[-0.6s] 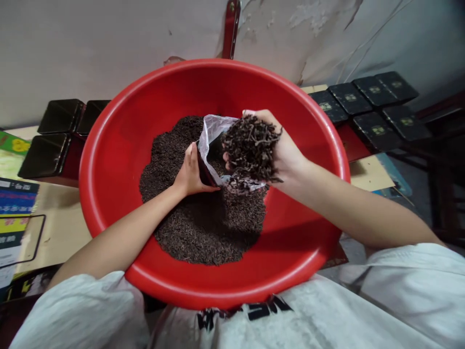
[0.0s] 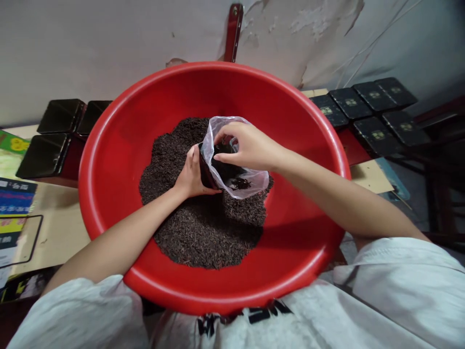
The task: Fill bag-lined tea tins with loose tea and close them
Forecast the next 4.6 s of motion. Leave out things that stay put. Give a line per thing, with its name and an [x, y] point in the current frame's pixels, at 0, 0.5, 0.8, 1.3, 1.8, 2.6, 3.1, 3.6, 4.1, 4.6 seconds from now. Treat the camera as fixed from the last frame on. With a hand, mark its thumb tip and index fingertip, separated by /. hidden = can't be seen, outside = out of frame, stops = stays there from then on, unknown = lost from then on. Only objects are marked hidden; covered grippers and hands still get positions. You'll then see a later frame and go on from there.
red rectangular tea tin: [209, 171] [213, 170] [215, 167] [215, 167] [217, 166] [217, 168] [216, 167] [216, 168] [214, 169] [213, 169]
clear plastic liner bag: [234, 163] [234, 153] [237, 154] [237, 155] [239, 155] [239, 156] [237, 158] [238, 158] [235, 162] [234, 156]
right hand: [217, 159]/[218, 149] [240, 168]/[252, 173] [256, 231]/[253, 234] [229, 227]/[225, 217] [221, 220]/[215, 217] [183, 215]/[193, 187] [197, 236]/[196, 214] [218, 234]/[214, 227] [233, 141]/[232, 134] [231, 184]/[224, 177]

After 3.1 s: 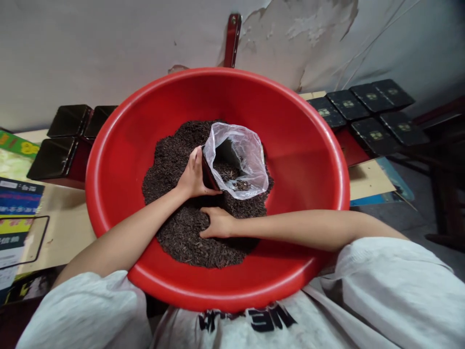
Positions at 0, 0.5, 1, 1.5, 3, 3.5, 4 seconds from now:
clear plastic liner bag: [237, 159] [238, 159] [235, 163] [234, 157] [237, 151] [236, 153] [236, 147]
left hand: [219, 197]/[199, 149] [220, 197]/[200, 149] [220, 196]/[199, 149] [220, 196]/[198, 148] [215, 191]/[203, 138] stops
right hand: [198, 236]/[198, 214] [219, 231]/[214, 225] [232, 142]/[231, 136] [230, 182]/[223, 176] [183, 238]/[173, 213] [200, 245]/[197, 231] [228, 223]/[214, 207]

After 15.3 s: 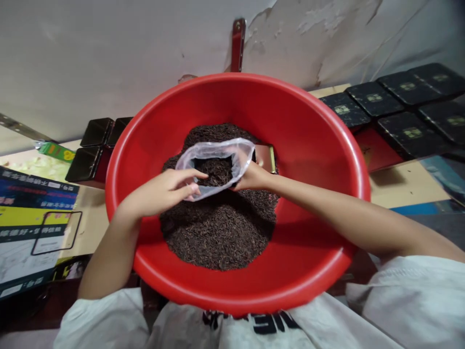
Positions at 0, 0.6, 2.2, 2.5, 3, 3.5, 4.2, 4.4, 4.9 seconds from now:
red rectangular tea tin: [216, 180] [216, 175] [215, 171] [215, 170] [215, 171] [216, 172] [216, 172] [214, 173] [221, 176]
clear plastic liner bag: [217, 165] [215, 154] [216, 154] [216, 155] [217, 153] [227, 157] [219, 156] [218, 156] [225, 122]
left hand: [199, 184]/[207, 181] [220, 183]/[218, 173] unknown
right hand: [227, 187]/[219, 150] [227, 185]/[222, 147] [231, 183]/[223, 152] [230, 183]/[223, 153] [231, 183]/[225, 149] [230, 183]/[224, 150] [231, 184]/[222, 151] [231, 183]/[224, 146] [235, 168]/[231, 140]

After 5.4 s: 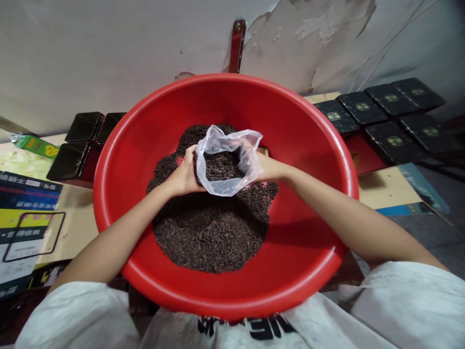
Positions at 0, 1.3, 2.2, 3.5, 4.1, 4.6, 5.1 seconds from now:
red rectangular tea tin: [222, 173] [217, 172] [213, 169] [213, 169] [213, 169] [214, 165] [210, 166]
clear plastic liner bag: [227, 160] [224, 161] [218, 166] [211, 160] [207, 165] [214, 163] [212, 163]
left hand: [214, 189]/[207, 150] [215, 183]/[215, 168] [219, 172]/[216, 162] [213, 180]/[214, 166] [212, 180]/[210, 166] [218, 181]/[214, 169] [206, 169]/[202, 160]
right hand: [235, 191]/[223, 147] [224, 161]/[225, 161] [222, 161]/[218, 157] [213, 193]/[211, 163] [222, 176]/[210, 153] [251, 174]/[254, 165] [249, 163]/[249, 159]

